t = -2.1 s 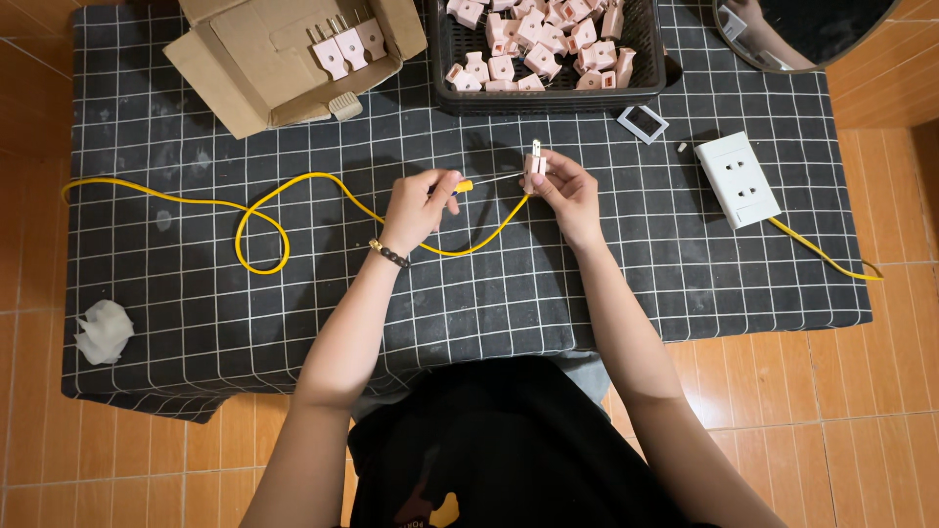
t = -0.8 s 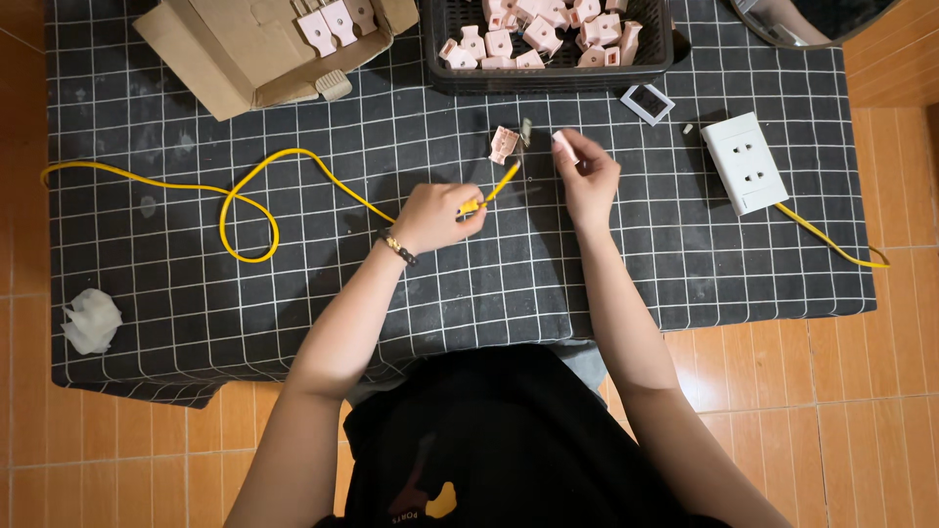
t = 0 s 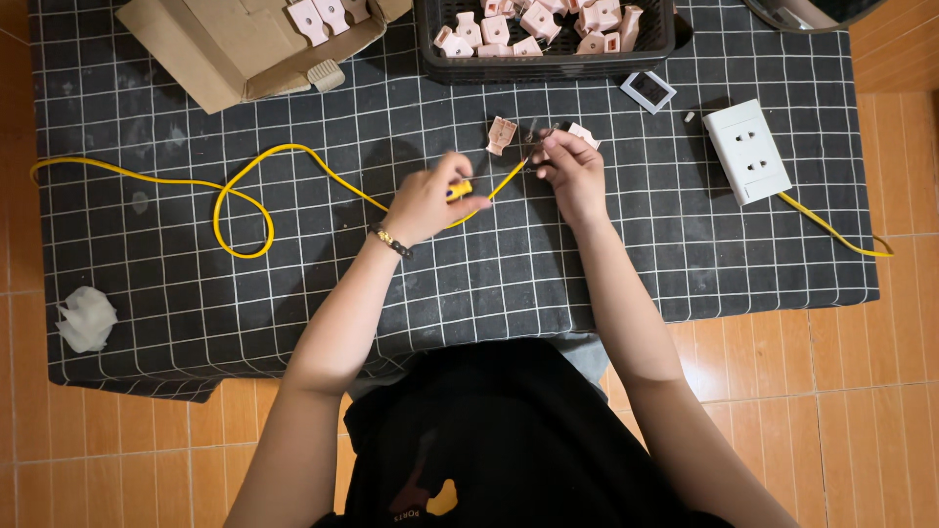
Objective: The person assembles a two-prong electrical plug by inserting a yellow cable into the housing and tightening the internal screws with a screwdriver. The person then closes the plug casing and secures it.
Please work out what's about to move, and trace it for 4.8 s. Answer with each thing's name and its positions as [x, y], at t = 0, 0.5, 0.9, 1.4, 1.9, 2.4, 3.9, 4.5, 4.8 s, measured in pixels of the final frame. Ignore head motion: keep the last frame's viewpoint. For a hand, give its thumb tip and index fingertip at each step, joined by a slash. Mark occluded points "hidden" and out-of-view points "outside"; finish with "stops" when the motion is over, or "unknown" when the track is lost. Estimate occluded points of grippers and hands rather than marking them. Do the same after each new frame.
yellow and blue screwdriver: [462, 188] [461, 162] [461, 163] [463, 162] [460, 158] [461, 159] [487, 203] [488, 207] [475, 177]
left hand: [488, 200]/[470, 171] [463, 171]/[468, 156] [460, 168]/[466, 158] [454, 168]/[466, 166] [452, 164]/[460, 167] [456, 162]/[463, 142] [490, 205]/[491, 195] [488, 209]/[496, 194] [482, 185]/[484, 169]

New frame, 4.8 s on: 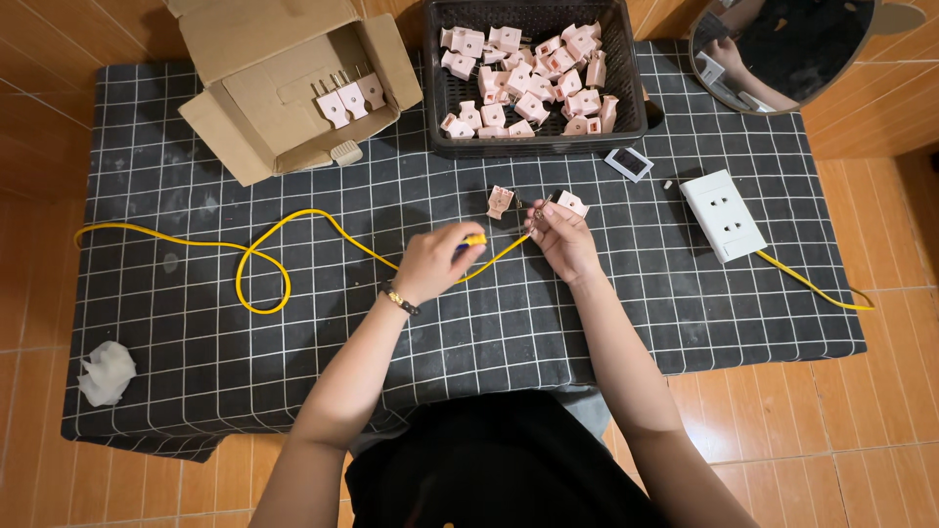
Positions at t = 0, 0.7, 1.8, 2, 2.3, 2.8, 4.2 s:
yellow and blue screwdriver: [477, 239] [463, 222] [465, 224] [466, 223] [467, 229] [470, 228] [473, 235]
left hand: [483, 247]/[484, 232] [459, 225]/[465, 216] [458, 225]/[466, 221] [456, 225]/[465, 225] [463, 232]/[470, 225] [462, 230]/[474, 222] [462, 225]/[473, 232]

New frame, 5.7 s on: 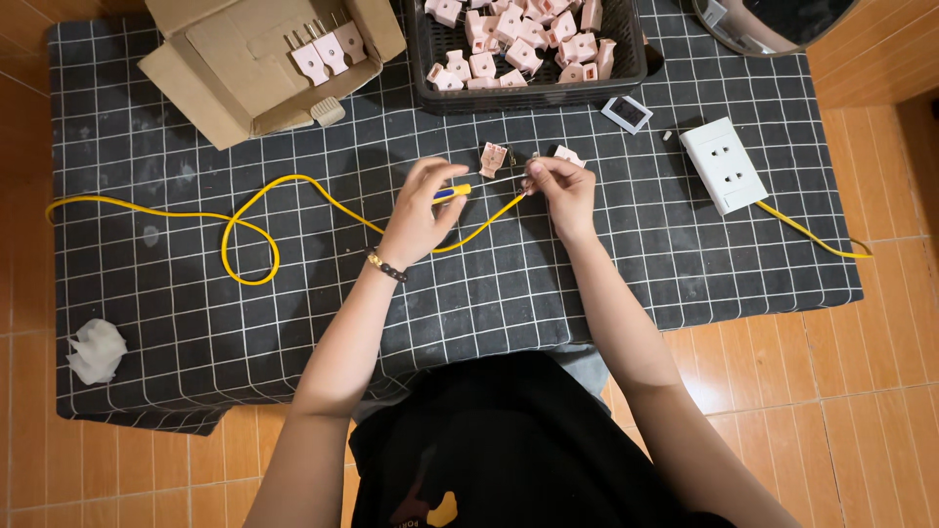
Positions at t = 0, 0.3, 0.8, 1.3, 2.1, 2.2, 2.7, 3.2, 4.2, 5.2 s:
yellow and blue screwdriver: [462, 189] [476, 196] [482, 223] [478, 218] [478, 213] [477, 212] [474, 212] [471, 208] [461, 200] [462, 197]
pink plug casing half: [568, 155] [568, 155] [568, 155] [568, 155] [568, 155] [568, 155] [568, 155] [553, 154] [500, 202] [498, 206]
metal plug prong: [530, 175] [531, 171] [535, 175] [532, 170] [502, 190] [498, 211] [498, 205] [498, 205] [486, 197] [492, 200]
left hand: [459, 195]/[465, 168] [471, 202]/[470, 204] [484, 231]/[486, 220] [483, 222]/[486, 212] [482, 208]/[494, 196] [485, 210]/[496, 198] [487, 208]/[490, 202] [481, 207]/[482, 202] [473, 197]/[477, 195] [483, 200]/[474, 176]
right hand: [531, 156]/[526, 153] [533, 154]/[528, 151] [537, 150]/[535, 147] [543, 155]/[538, 167] [498, 191]/[496, 189] [490, 210]/[486, 201] [505, 182]/[505, 180] [541, 154]/[558, 139] [486, 217]/[476, 196] [486, 208]/[483, 221]

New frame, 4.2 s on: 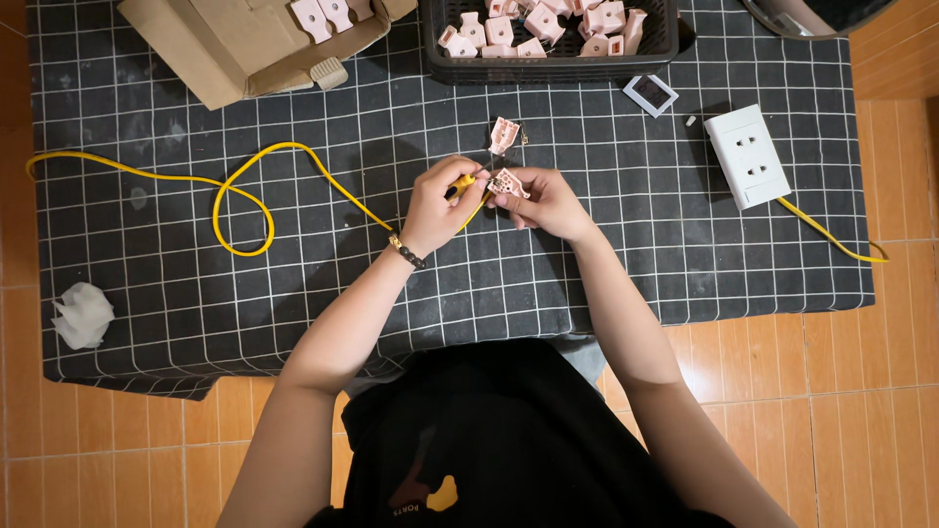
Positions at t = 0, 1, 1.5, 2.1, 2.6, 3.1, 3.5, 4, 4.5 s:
yellow and blue screwdriver: [468, 180] [469, 176] [469, 161] [485, 172] stops
pink plug casing half: [509, 185] [506, 189] [546, 150] [555, 145] stops
metal plug prong: [494, 179] [501, 182] [550, 139] [557, 133] [552, 133] stops
left hand: [481, 178]/[484, 176] [490, 181]/[483, 155] [469, 164]/[482, 137] [484, 178]/[485, 161] [485, 180]/[489, 165] [480, 175]/[486, 157] [472, 169]/[483, 159] [476, 175]/[477, 144] [481, 177]/[483, 145]
right hand: [493, 199]/[483, 176] [494, 191]/[490, 204] [540, 141]/[530, 130] [549, 137]/[545, 121] [548, 143]/[548, 123] stops

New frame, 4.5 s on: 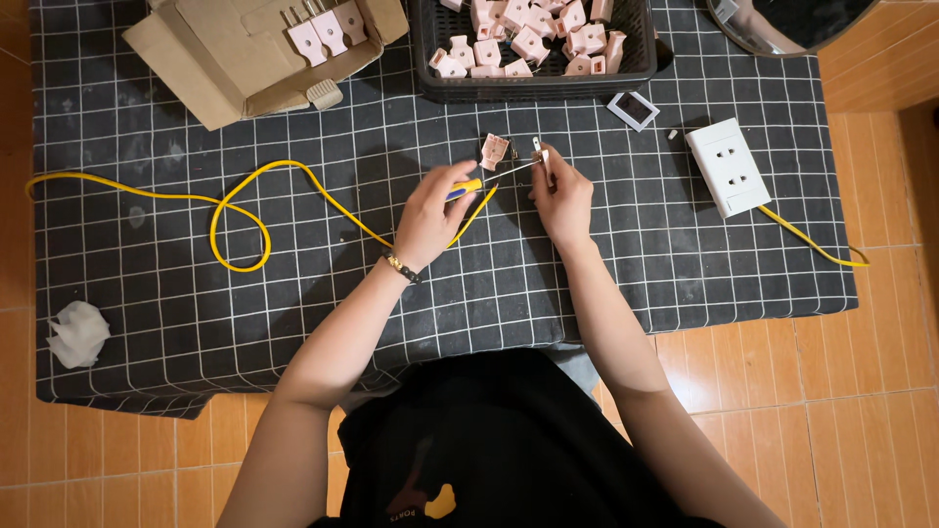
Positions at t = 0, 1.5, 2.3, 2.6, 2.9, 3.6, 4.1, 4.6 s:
yellow and blue screwdriver: [474, 185] [458, 175] [432, 161] stops
pink plug casing half: [546, 164] [545, 157] [560, 151] [557, 154] [555, 153] [523, 176] [517, 181] [507, 186]
metal plug prong: [515, 154] [515, 154] hidden hidden hidden [485, 182] stops
metal plug prong: [537, 148] [552, 144] [569, 137] [566, 140] [562, 140] [530, 161] [523, 164] [504, 171]
left hand: [473, 191]/[474, 160] [456, 174]/[454, 148] [430, 169]/[435, 146] [434, 174]/[440, 155] [437, 175]/[441, 161] [474, 189]/[482, 175] [476, 190]/[481, 186] [466, 182]/[478, 179]
right hand: [535, 163]/[537, 141] [544, 143]/[529, 143] [561, 137]/[543, 133] [558, 141]/[542, 136] [555, 138]/[542, 134] [528, 168]/[503, 169] [523, 174]/[498, 179] [500, 191]/[492, 194]

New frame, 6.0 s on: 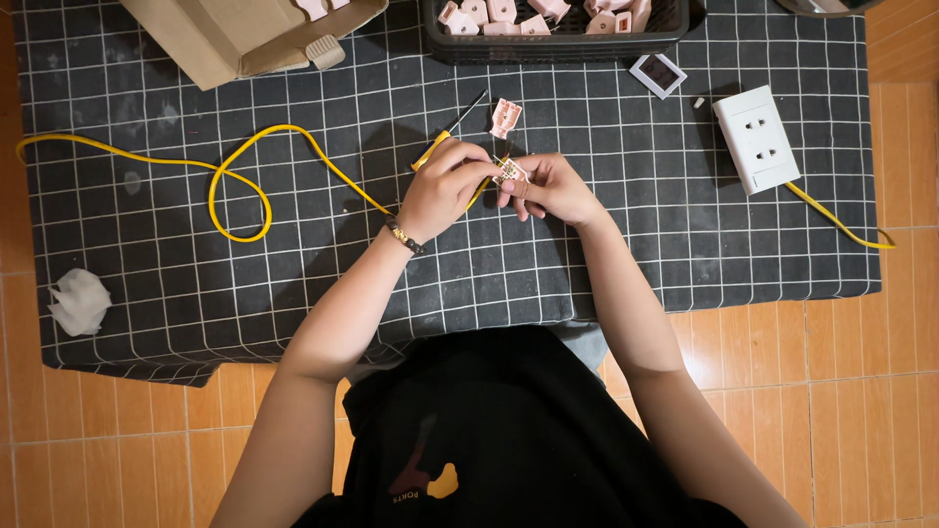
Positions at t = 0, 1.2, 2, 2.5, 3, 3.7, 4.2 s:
yellow and blue screwdriver: [443, 136] [476, 145] [482, 157] stops
pink plug casing half: [511, 172] [560, 129] [555, 133] stops
metal plug prong: [503, 164] [554, 121] [550, 126] [546, 129] stops
metal plug prong: [511, 158] [570, 120] [562, 122] [557, 125] stops
left hand: [486, 168]/[496, 174] [475, 155]/[474, 134] [480, 159]/[482, 150] [477, 159]/[477, 154] [480, 164]/[489, 163] [482, 161]/[478, 137] [481, 164]/[481, 147]
right hand: [496, 182]/[498, 194] [547, 129]/[548, 121] [543, 133]/[548, 124] [540, 139]/[547, 128] stops

